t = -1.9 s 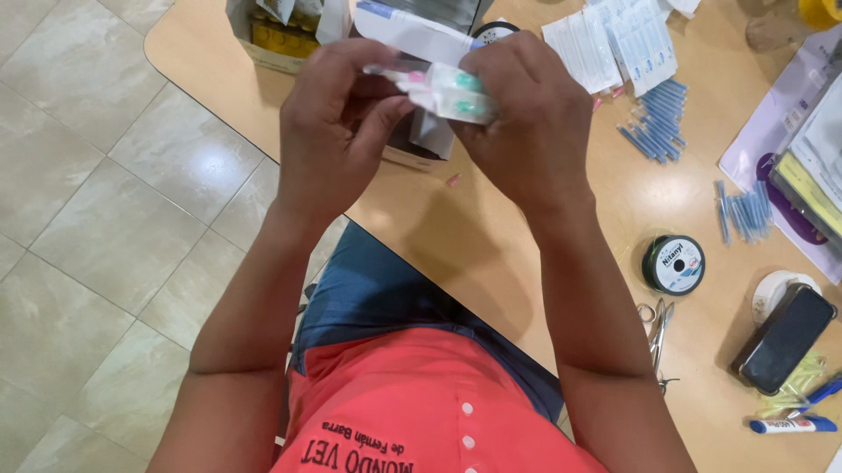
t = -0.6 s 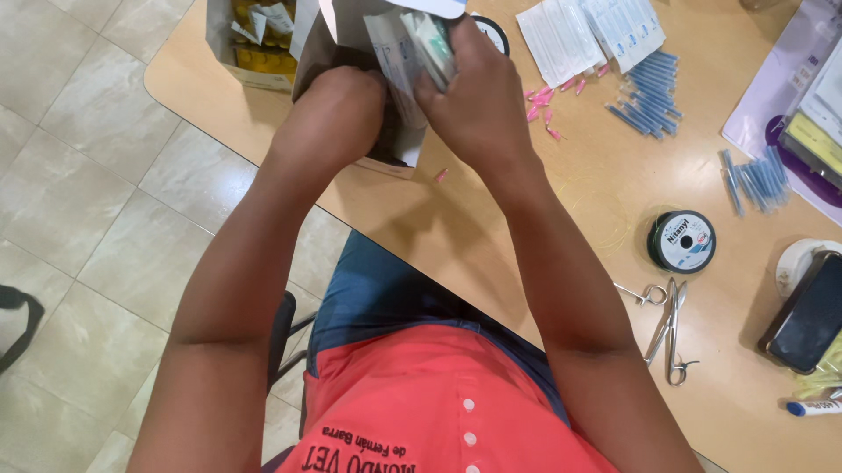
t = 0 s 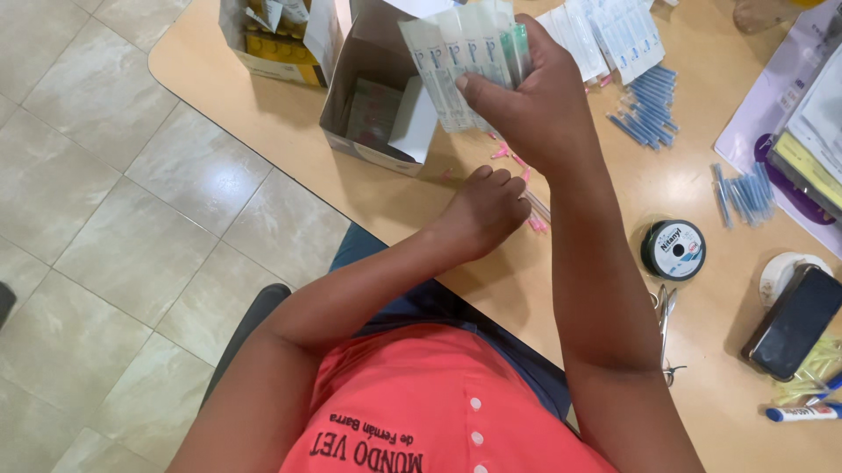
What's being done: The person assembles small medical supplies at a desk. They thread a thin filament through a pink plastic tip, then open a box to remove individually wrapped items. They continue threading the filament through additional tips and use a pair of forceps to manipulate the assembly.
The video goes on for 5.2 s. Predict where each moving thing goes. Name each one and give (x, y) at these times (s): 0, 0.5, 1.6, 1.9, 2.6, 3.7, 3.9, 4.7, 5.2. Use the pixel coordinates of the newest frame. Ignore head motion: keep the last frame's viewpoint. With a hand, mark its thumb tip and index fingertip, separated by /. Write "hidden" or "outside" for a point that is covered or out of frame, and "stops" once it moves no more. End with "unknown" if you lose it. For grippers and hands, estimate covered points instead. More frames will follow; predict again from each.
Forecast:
white and blue cardboard needle box: (379, 95) (379, 95) (372, 84) (376, 85) (368, 87) (382, 92) (382, 92) (407, 95) (425, 97)
bunch of wrapped green needles: (510, 55) (569, 93) (496, 63) (462, 68) (456, 80) (476, 95) (480, 112) (521, 118) (580, 194)
strip of white wrapped needles: (454, 68) (499, 103) (441, 77) (412, 72) (416, 102) (455, 172) stops
left hand: (491, 210)/(504, 219) (387, 148)/(402, 136) (401, 121)/(394, 81) (400, 125)/(408, 99) (364, 108)/(377, 87) (383, 96)/(400, 66) (383, 80)/(369, 80) (381, 108)/(388, 69) (376, 88)/(386, 64)
right hand: (464, 81)/(477, 53) (506, 124)/(513, 89) (442, 89)/(453, 53) (434, 91)/(444, 69) (443, 103)/(470, 65) (459, 97)/(473, 84) (451, 103)/(465, 105) (475, 124)/(484, 119) (570, 199)/(576, 198)

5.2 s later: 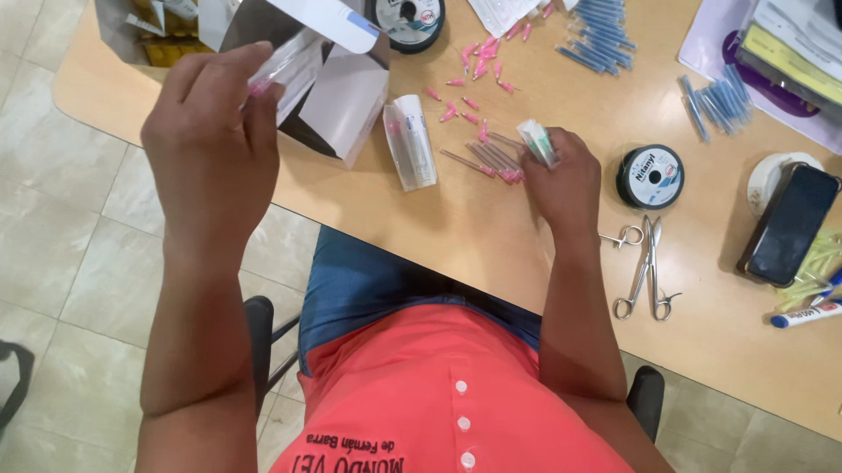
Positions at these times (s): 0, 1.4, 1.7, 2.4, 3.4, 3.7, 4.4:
white and blue cardboard needle box: (316, 81) (316, 81) (324, 74) (340, 93) (315, 103) stops
bunch of wrapped green needles: (537, 142) (474, 135) (468, 128) (424, 134) (423, 124) (420, 122) (415, 116)
bunch of wrapped pink needles: (287, 72) (479, 125) stops
left hand: (266, 78)/(264, 48) (389, 156)/(388, 141) (389, 159)/(366, 143) (382, 163)/(334, 108) (345, 100)/(338, 90) (357, 101)/(341, 74) (357, 132)/(362, 113)
right hand: (527, 149)/(535, 147) (438, 145)/(451, 149) (432, 134)/(447, 138) (389, 151)/(427, 109) (408, 132)/(431, 152) (409, 131)/(432, 147) (407, 132)/(426, 140)

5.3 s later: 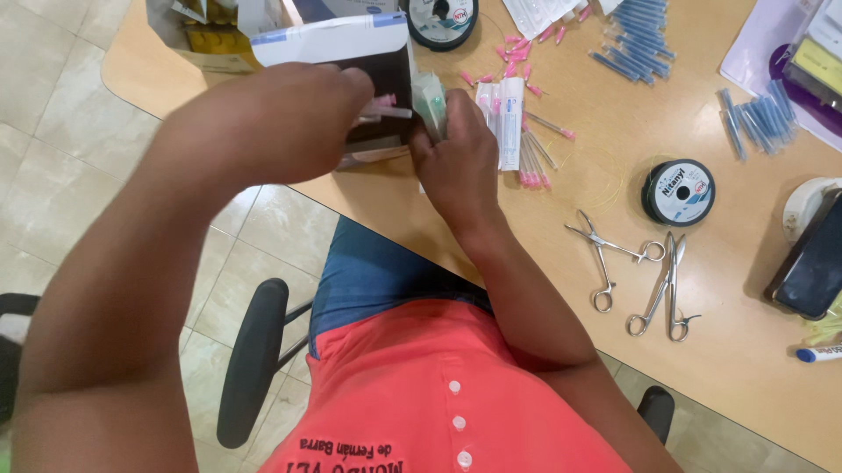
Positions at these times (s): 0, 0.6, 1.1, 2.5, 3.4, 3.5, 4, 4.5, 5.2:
white and blue cardboard needle box: (345, 81) (325, 71) (313, 83) (308, 75) (335, 94) (328, 95) (326, 90) (343, 71) (342, 102)
bunch of wrapped green needles: (429, 105) (414, 98) (401, 92) hidden (443, 103) (442, 105) (432, 110) (320, 98) hidden
small bunch of capped pink needles: (382, 109) (569, 117) (547, 112) (559, 81) stops
left hand: (325, 132)/(343, 124) (543, 110)/(533, 129) (539, 82)/(546, 87) (601, 59)/(559, 90) (376, 161)/(389, 160) (345, 160)/(359, 148) (343, 138)/(355, 72) (359, 154)/(330, 82) (377, 158)/(343, 123)
right hand: (429, 131)/(445, 125) (418, 152)/(439, 150) (405, 155)/(422, 138) (394, 145)/(423, 110) (410, 107)/(425, 101) (412, 111)/(427, 105) (407, 123)/(424, 118) (369, 118)/(349, 93) (475, 139)/(542, 96)

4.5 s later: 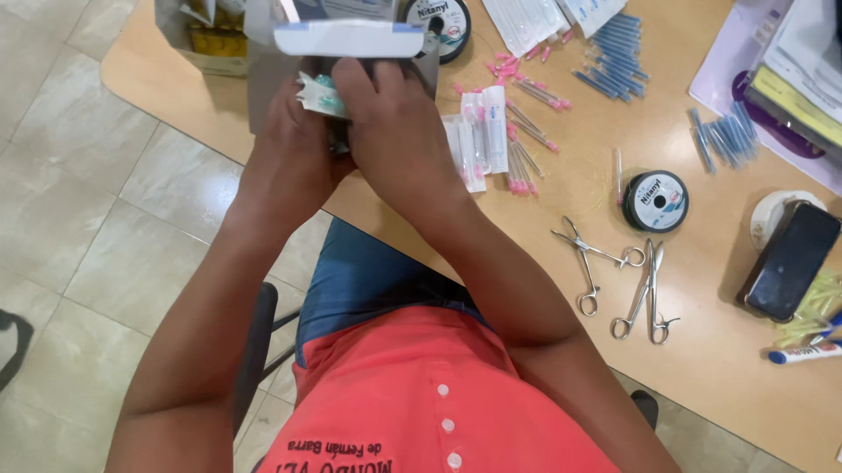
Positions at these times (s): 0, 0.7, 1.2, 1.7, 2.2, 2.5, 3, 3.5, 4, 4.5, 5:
white and blue cardboard needle box: (345, 72) (343, 100) (342, 102) (345, 99) (346, 85) (330, 89) (341, 91) (320, 80) (359, 88) stops
strip of white wrapped needles: hidden (439, 159) (437, 149) (472, 100) (333, 162) (350, 171) (363, 131) (313, 126) hidden hidden hidden
bunch of wrapped pink needles: (483, 131) (483, 131) (472, 116) (488, 94) (344, 152) (359, 161) (371, 129) (321, 126) hidden hidden hidden
single capped pink needle: (618, 175) (618, 175) (618, 175) (618, 175) (618, 175) (618, 175) (618, 175) (618, 175) (618, 175) (627, 165) (601, 145)
left hand: (357, 152)/(333, 81) (376, 156)/(345, 119) (385, 167)/(368, 151) (383, 157)/(366, 147) (383, 158)/(337, 90) (375, 154)/(317, 84) (370, 169)/(294, 130) (355, 173)/(336, 154) (403, 171)/(387, 162) (591, 170)/(610, 152) (595, 133)/(592, 132)
right hand: (369, 117)/(351, 91) (467, 142)/(530, 103) (446, 163)/(496, 120) (481, 126)/(502, 113) (386, 146)/(378, 127) (390, 133)/(383, 130) (401, 109)/(399, 107) (331, 101)/(342, 72) (545, 144)/(542, 134) (628, 178)/(636, 182) (600, 155)/(605, 149)

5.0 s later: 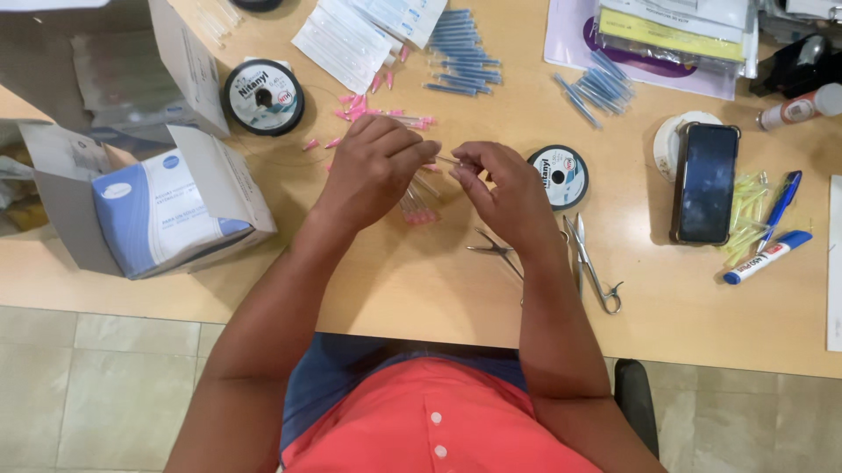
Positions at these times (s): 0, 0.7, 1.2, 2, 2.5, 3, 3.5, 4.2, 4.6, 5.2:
bunch of capped pink needles: (416, 204) (416, 204) (416, 204) (402, 195) (399, 143) (399, 143) (399, 143) (399, 143) hidden hidden
single capped pink needle: (447, 160) (450, 165) (452, 168) (386, 125) hidden hidden hidden hidden hidden hidden
needle with pink plastic tip: hidden hidden hidden hidden (407, 214) (419, 159) (433, 165) (461, 154) (448, 169) (410, 132)
thin nylon filament: (402, 215) (402, 215) (402, 215) (402, 215) (402, 215) (402, 215) (402, 215) (459, 182) (430, 165) (458, 139)
left hand: (435, 152)/(435, 150) (429, 167)/(447, 173) (417, 170)/(448, 167) (380, 126)/(388, 126) (393, 211)/(395, 220) (400, 168)/(409, 167) (411, 173)/(421, 173) (403, 169)/(405, 169) (431, 175)/(431, 157) (415, 134)/(415, 128)
right hand: (453, 168)/(456, 160) (453, 161)/(464, 179) (454, 168)/(465, 174) (418, 229)/(437, 215) (461, 165)/(464, 152) (467, 185)/(467, 174) (455, 167)/(447, 161) (490, 146)/(484, 149) (467, 160)/(462, 158) (499, 154)/(487, 150)

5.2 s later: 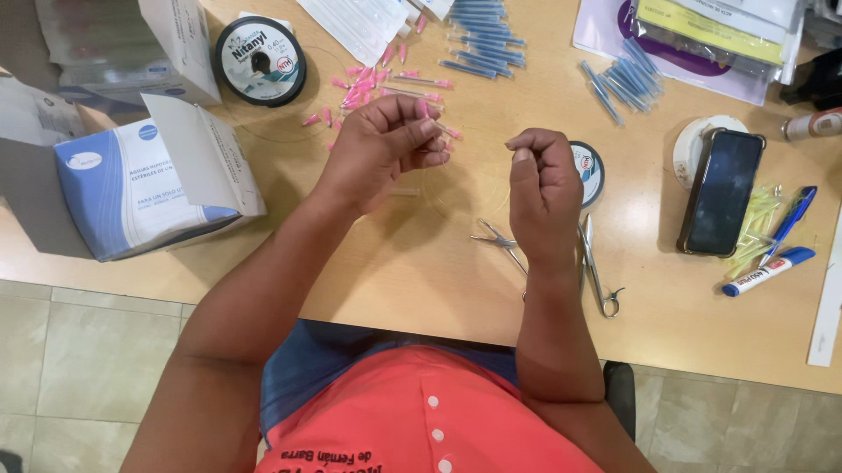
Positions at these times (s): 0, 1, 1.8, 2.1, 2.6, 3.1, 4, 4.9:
needle with pink plastic tip: (429, 118) (422, 117) (422, 116) (419, 113) (419, 113) (420, 113) (421, 113) (462, 191)
thin nylon filament: (510, 164) (442, 161) (436, 157) (430, 151) (439, 153) (437, 155) (438, 159) (464, 216)
left hand: (434, 122)/(435, 115) (425, 113)/(427, 106) (427, 113)/(427, 106) (424, 112)/(423, 106) (425, 115)/(421, 112) (427, 113)/(425, 108) (427, 117)/(424, 113) (473, 186)/(483, 158)
right hand: (525, 154)/(512, 148) (467, 169)/(472, 169) (460, 164)/(463, 167) (454, 166)/(464, 151) (457, 165)/(465, 162) (461, 165)/(467, 168) (449, 174)/(475, 157) (466, 163)/(477, 142)

